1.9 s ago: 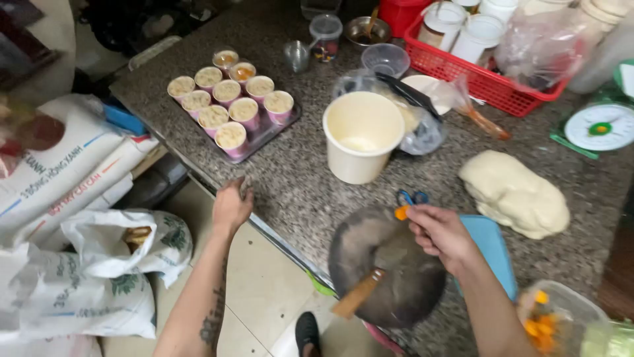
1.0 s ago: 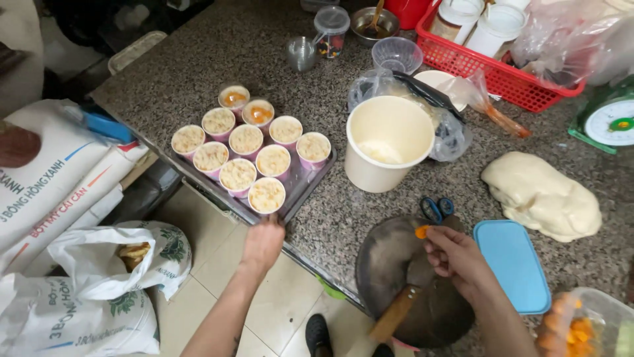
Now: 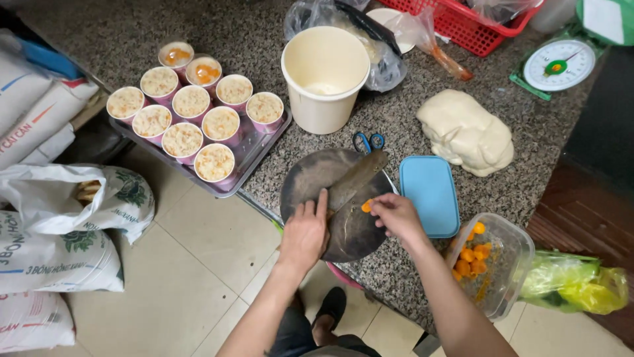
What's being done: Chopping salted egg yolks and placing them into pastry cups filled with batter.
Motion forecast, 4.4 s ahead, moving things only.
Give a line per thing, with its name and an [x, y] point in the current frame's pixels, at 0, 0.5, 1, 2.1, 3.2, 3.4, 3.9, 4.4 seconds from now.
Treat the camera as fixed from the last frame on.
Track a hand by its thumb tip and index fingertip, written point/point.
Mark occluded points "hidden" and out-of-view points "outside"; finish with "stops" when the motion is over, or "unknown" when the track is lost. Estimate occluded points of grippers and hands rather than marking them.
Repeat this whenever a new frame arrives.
cleaver with wooden handle: [342, 193] [298, 194] [304, 189] [309, 182] [312, 191] stops
orange salted egg yolk piece: [367, 206] [326, 200] [323, 195] stops
left hand: [323, 227]/[322, 190] [295, 237]/[294, 223] [294, 244]/[291, 226] [298, 234]/[294, 224] [293, 250]/[294, 242] [294, 251]/[294, 240] [291, 253]/[294, 245] [294, 249]/[297, 240]
right hand: [373, 207]/[374, 204] [330, 204]/[331, 200] [329, 205]/[331, 190] [325, 202]/[329, 192] [329, 206]/[331, 195] stops

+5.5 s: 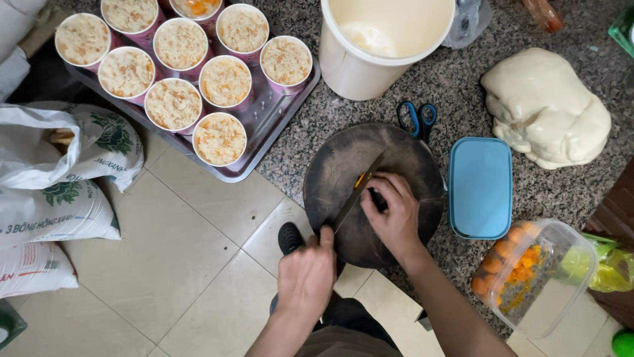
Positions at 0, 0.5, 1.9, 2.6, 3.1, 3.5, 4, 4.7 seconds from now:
cleaver with wooden handle: [352, 200] [343, 210] [351, 204] [348, 213] [348, 208] [339, 216] [347, 214] [335, 222]
left hand: [318, 250]/[319, 233] [308, 273]/[307, 254] [317, 254]/[320, 243] [314, 259]/[314, 253] [316, 256]/[319, 245] [316, 272]/[309, 257] [311, 262]/[314, 254] [310, 279]/[303, 264]

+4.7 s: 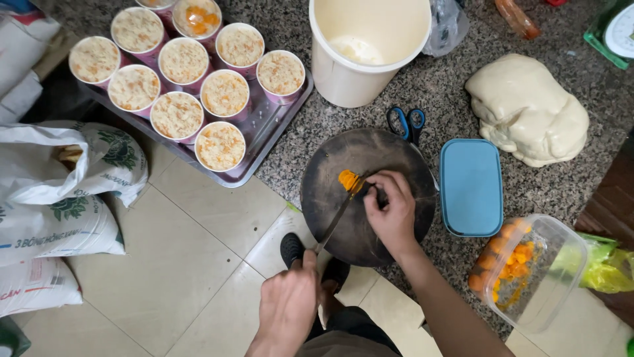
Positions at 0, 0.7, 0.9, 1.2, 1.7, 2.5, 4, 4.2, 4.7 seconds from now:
cleaver with wooden handle: [334, 223] [303, 248] [305, 246] [309, 242] [315, 246] [208, 188] [206, 106] [250, 141] [280, 221]
thin egg yolk slices: hidden hidden [344, 196] [346, 194] [343, 196] [215, 121] hidden [243, 45] [243, 45]
left hand: [312, 279]/[304, 265] [288, 272]/[298, 280] [290, 271]/[301, 278] [296, 269]/[307, 267] [302, 265]/[311, 276] [201, 210]/[214, 226] [191, 125]/[204, 147] [229, 169]/[232, 188] [265, 240]/[270, 253]
right hand: [373, 192]/[370, 180] [362, 203]/[356, 191] [369, 205]/[362, 187] [360, 211]/[356, 201] [357, 211]/[349, 194] [260, 136]/[258, 111] [271, 98]/[277, 75] [354, 130]/[352, 119] [355, 195]/[351, 179]

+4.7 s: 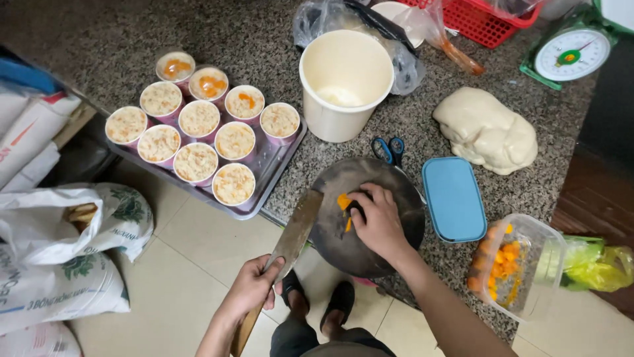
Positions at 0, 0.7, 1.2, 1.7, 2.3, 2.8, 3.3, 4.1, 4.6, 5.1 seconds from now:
cleaver with wooden handle: [290, 243] [315, 239] [282, 215] [239, 150] [232, 151] [205, 152] [226, 155] [303, 249] [317, 257] [264, 186]
orange salted egg yolk piece: [344, 201] [342, 200] [304, 167] [243, 95] stops
egg yolk sliver: [348, 224] [348, 224] [348, 224] [348, 224] [348, 224] [348, 224] [348, 224] [348, 224] [349, 215] [283, 132]
left hand: [279, 262]/[284, 274] [304, 256]/[309, 267] [274, 234]/[281, 245] [235, 154]/[247, 161] [227, 158]/[237, 168] [202, 172]/[215, 178] [217, 185]/[229, 193] [289, 269]/[293, 285] [305, 274]/[305, 291] [255, 203]/[262, 218]
right hand: [355, 212]/[350, 199] [351, 205]/[352, 198] [346, 162]/[339, 157] [242, 124]/[239, 108] [244, 119]/[241, 102] [250, 107]/[249, 105] [271, 112]/[268, 97] [350, 245]/[357, 220] [352, 236]/[355, 218] [287, 157]/[291, 129]

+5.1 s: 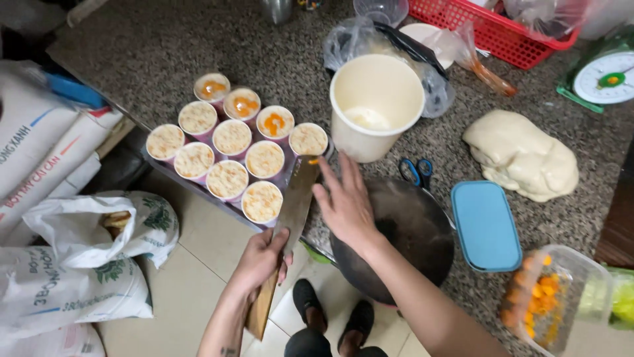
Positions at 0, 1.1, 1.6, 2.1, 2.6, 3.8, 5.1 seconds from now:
cleaver with wooden handle: [292, 213] [290, 181] [431, 238] [452, 254] [446, 253] [231, 180] [287, 187]
egg yolk sliver: [313, 161] hidden [323, 136] [323, 136] [323, 136] hidden hidden
small egg yolk fragment: hidden hidden hidden hidden [537, 273] [307, 139] [317, 137]
left hand: [284, 231]/[290, 247] [278, 205]/[281, 222] [407, 259]/[406, 274] [433, 279]/[430, 300] [430, 279]/[428, 301] [224, 212]/[230, 229] [273, 222]/[277, 237]
right hand: [317, 186]/[320, 157] [358, 169]/[360, 157] [571, 277]/[575, 265] [540, 291]/[523, 268] [537, 278]/[534, 271] [315, 134]/[304, 130] [371, 163]/[366, 149]

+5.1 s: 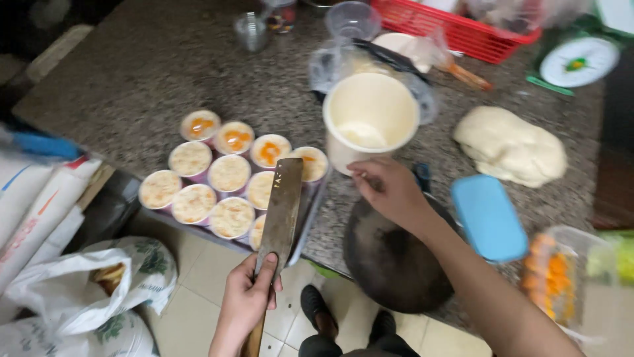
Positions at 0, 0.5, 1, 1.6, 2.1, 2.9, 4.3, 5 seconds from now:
cleaver with wooden handle: [279, 220] [405, 229] [410, 245] [395, 245] [331, 259] [357, 258] [363, 261] [364, 268]
round salted egg yolk: [516, 230] [516, 230] [513, 232] [536, 232] [379, 235] [372, 244] stops
left hand: [272, 259]/[279, 273] [392, 264]/[392, 282] [402, 281]/[404, 305] [389, 281]/[390, 303] [334, 293]/[338, 306] [341, 304]/[338, 297] [348, 311]/[342, 306] [340, 320]/[338, 312]
right hand: [360, 182]/[353, 169] [546, 234]/[542, 228] [523, 245]/[511, 224] [535, 238]/[540, 223] [377, 243]/[377, 229] [378, 249]/[377, 240] [377, 253]/[378, 244] [379, 255]/[379, 245]

